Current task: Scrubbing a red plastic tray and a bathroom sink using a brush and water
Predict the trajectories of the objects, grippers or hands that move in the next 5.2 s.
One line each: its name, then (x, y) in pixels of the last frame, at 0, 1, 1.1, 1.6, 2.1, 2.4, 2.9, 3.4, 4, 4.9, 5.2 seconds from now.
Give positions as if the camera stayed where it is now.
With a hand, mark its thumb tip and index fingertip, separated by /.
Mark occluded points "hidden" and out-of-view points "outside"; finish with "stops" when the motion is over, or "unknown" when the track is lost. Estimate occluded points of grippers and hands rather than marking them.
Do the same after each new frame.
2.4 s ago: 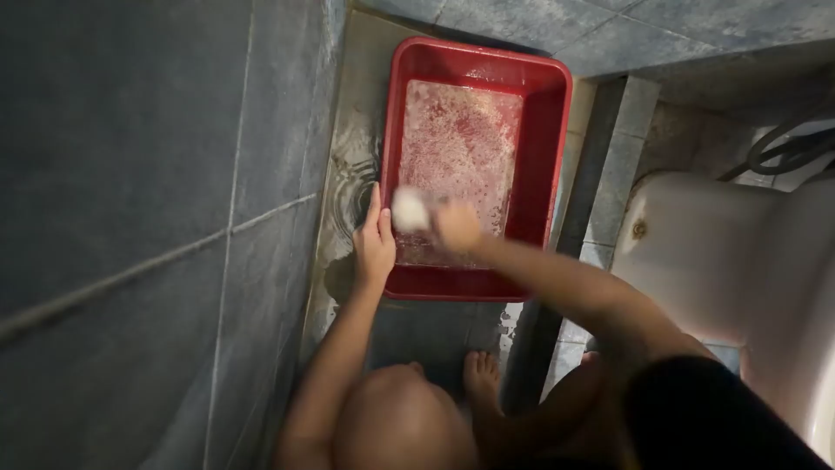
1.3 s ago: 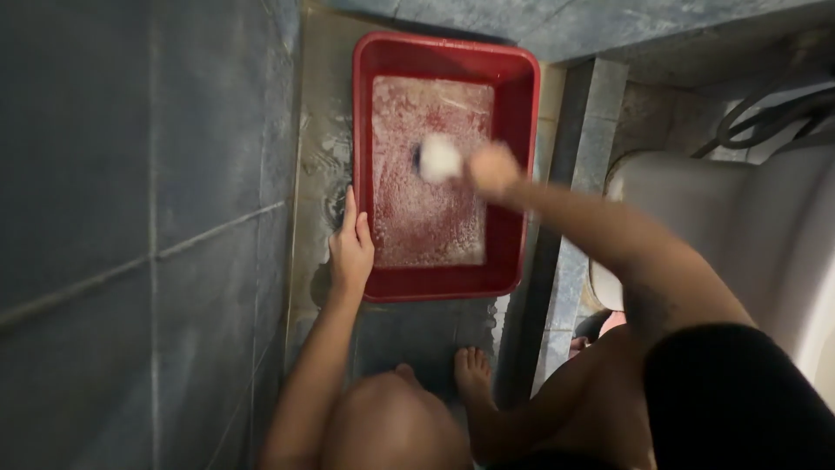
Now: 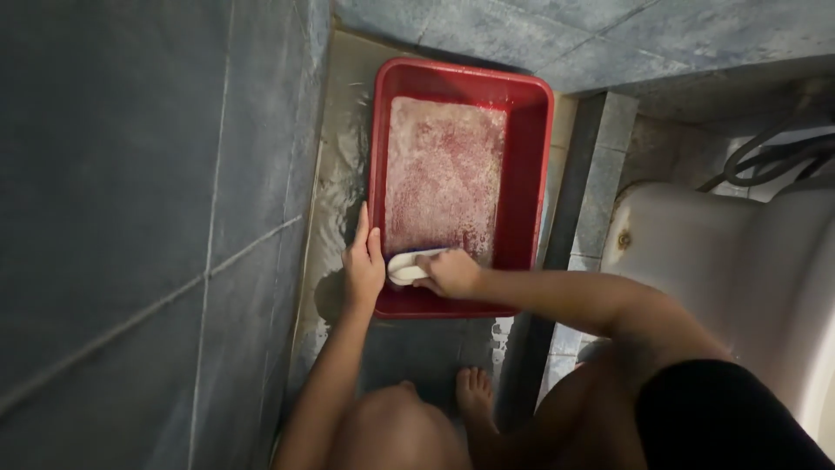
red plastic tray: (457, 187) (453, 196) (455, 190) (453, 192) (453, 191) (455, 190) (456, 189) (456, 186) (471, 185) (474, 177) (469, 177)
white scrub brush with blue bristles: (417, 266) (499, 132) (465, 122) (499, 153) (495, 162) (493, 141) (427, 128) (400, 152) (411, 203) (431, 278) (533, 257)
left hand: (373, 231)/(364, 206) (371, 235)/(365, 208) (376, 234)/(367, 206) (368, 234)/(359, 209) (373, 235)/(363, 209) (375, 232)/(366, 206) (372, 229)/(367, 205) (374, 229)/(369, 204) (382, 220)/(380, 197) (385, 214)/(379, 191) (384, 213)/(378, 187)
right hand: (414, 286)/(417, 262) (484, 129)/(509, 138) (450, 115)/(479, 132) (485, 157)/(519, 155) (485, 160)/(506, 166) (478, 135)/(511, 139) (414, 133)/(443, 126) (386, 147)/(406, 144) (407, 189)/(412, 193) (391, 274)/(407, 260) (501, 283)/(504, 274)

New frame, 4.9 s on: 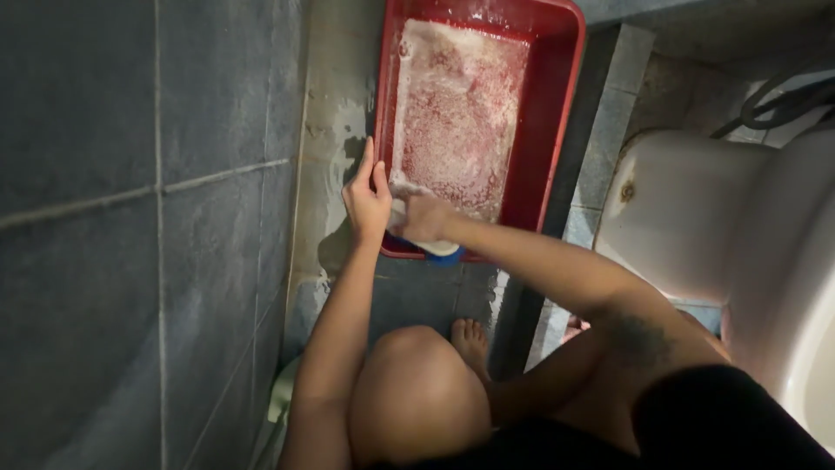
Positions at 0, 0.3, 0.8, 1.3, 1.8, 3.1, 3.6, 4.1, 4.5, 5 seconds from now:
red plastic tray: (472, 124) (467, 124) (472, 118) (483, 134) (485, 136) (442, 202) (499, 155) (567, 244) (588, 208) (622, 164)
white scrub brush with blue bristles: (428, 235) (533, 211) (536, 187) outside (524, 39) (525, 118) stops
left hand: (378, 166)/(370, 140) (376, 166)/(369, 137) (378, 168)/(369, 135) (394, 178)/(388, 136) (396, 176)/(388, 136) (383, 84)/(365, 67) outside (406, 162)/(389, 123) (434, 267)/(381, 166) (468, 241)/(397, 147)
right hand: (386, 230)/(402, 216) (500, 239)/(504, 229) (508, 209)/(490, 200) (447, 50)/(448, 32) (530, 62)/(549, 47) (560, 98)/(570, 81) unknown

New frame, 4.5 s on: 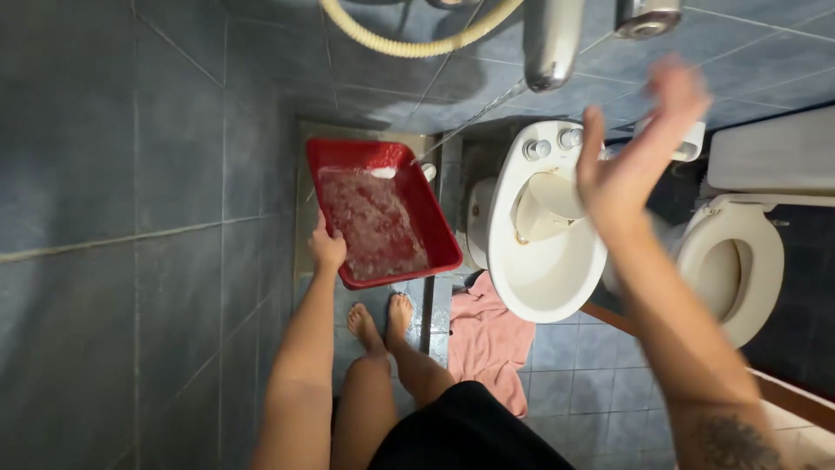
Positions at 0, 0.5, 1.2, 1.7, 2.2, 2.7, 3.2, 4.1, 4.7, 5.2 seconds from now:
red plastic tray: (381, 213) (384, 200) (405, 188) (414, 186) (397, 174) (359, 170) (351, 166) (376, 184) (404, 201) (406, 202)
left hand: (334, 231)/(319, 207) (340, 222)/(322, 202) (356, 212)/(341, 193) (360, 209)/(352, 190) (353, 204)/(337, 186) (357, 220)/(332, 197) (360, 207)/(333, 191) (352, 209)/(331, 192) (352, 214)/(353, 198) (353, 216)/(355, 204)
right hand: (584, 105)/(634, 72) (450, 113)/(437, 115) (417, 132)/(416, 125) (424, 130)/(414, 116) (408, 160)/(394, 161) (410, 159)/(397, 164) (423, 147)/(408, 144) (435, 150)/(412, 135) (449, 172)/(439, 159) (436, 154)/(424, 144)

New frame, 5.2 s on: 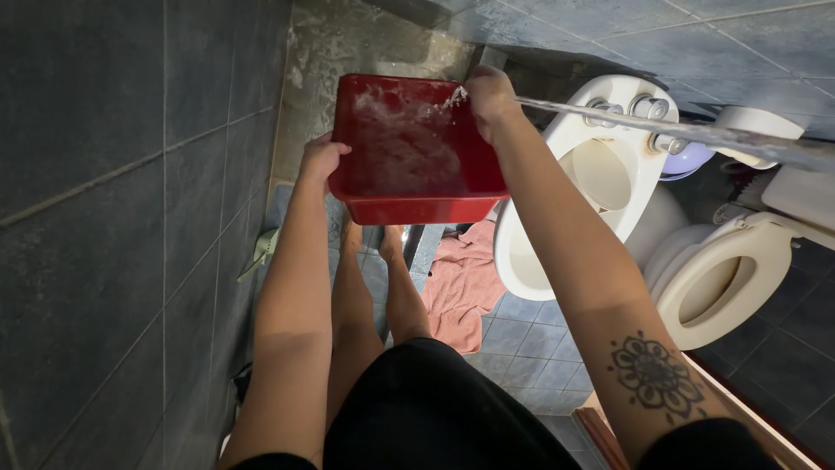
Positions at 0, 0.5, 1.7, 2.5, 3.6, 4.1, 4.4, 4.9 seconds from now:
red plastic tray: (417, 149) (419, 145) (372, 110) (371, 107) (393, 126) (394, 174) (408, 148) (402, 129)
left hand: (346, 152)/(351, 134) (346, 151)/(349, 128) (352, 150)/(325, 116) (343, 144)/(308, 107) (334, 143)/(316, 126) (331, 185)/(335, 188) (335, 173)/(338, 164) (350, 148)/(337, 120)
right hand: (475, 98)/(462, 76) (468, 92)/(453, 77) (484, 137)/(441, 127) (479, 151)/(472, 143) (490, 125)/(494, 124) (473, 88)/(467, 121) (501, 73)/(489, 82) (461, 117)/(439, 106)

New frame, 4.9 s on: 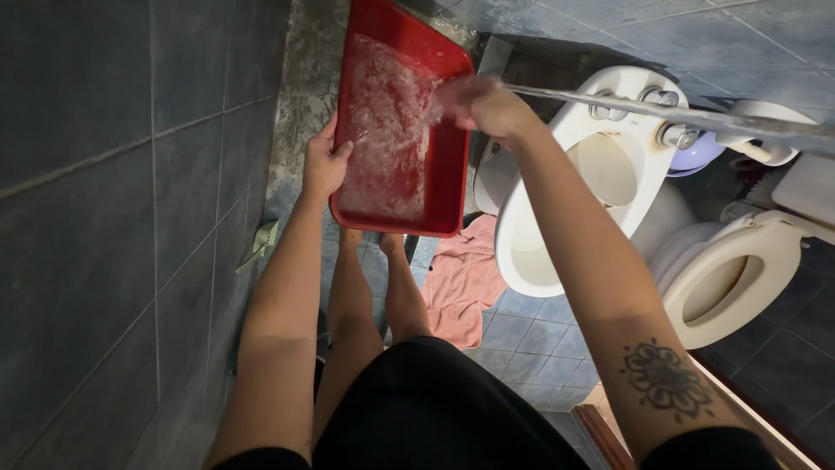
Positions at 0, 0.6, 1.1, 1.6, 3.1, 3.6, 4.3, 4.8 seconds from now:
red plastic tray: (402, 120) (389, 107) (380, 105) (403, 132) (431, 131) (427, 125) (393, 109) (421, 109)
left hand: (349, 140)/(336, 111) (352, 146)/(337, 114) (358, 153)/(335, 127) (334, 152)/(322, 129) (297, 153)/(288, 154) (352, 218)/(318, 193) (316, 179)/(301, 156) (297, 125)/(318, 130)
right hand: (462, 108)/(439, 96) (446, 117)/(427, 120) (457, 76)/(446, 63) (502, 98)/(500, 116) (519, 136)/(515, 136) (494, 179)/(500, 190) (500, 95)/(518, 97) (463, 139)/(477, 142)

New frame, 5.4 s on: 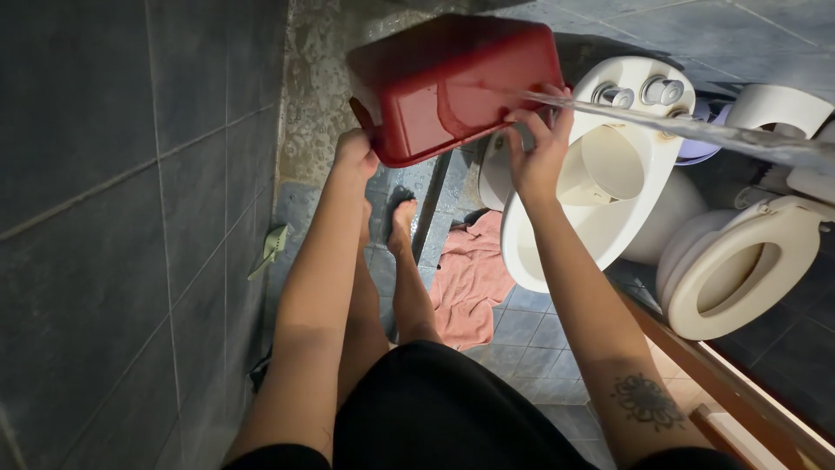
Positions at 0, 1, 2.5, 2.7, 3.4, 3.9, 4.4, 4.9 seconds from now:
red plastic tray: (457, 89) (447, 123) (467, 148) (460, 151) (407, 118) (395, 118) (395, 121) (391, 124)
left hand: (377, 138)/(376, 125) (453, 91)/(425, 66) (426, 113)/(411, 86) (524, 66)/(509, 35) (361, 198)/(365, 177) (339, 200)/(340, 173) stops
right hand: (510, 120)/(509, 117) (464, 214)/(472, 214) (496, 148)/(492, 134) (496, 149)/(489, 140) (461, 126)/(443, 131) (458, 108)/(436, 103) (462, 117)/(434, 111) (480, 89)/(457, 76)

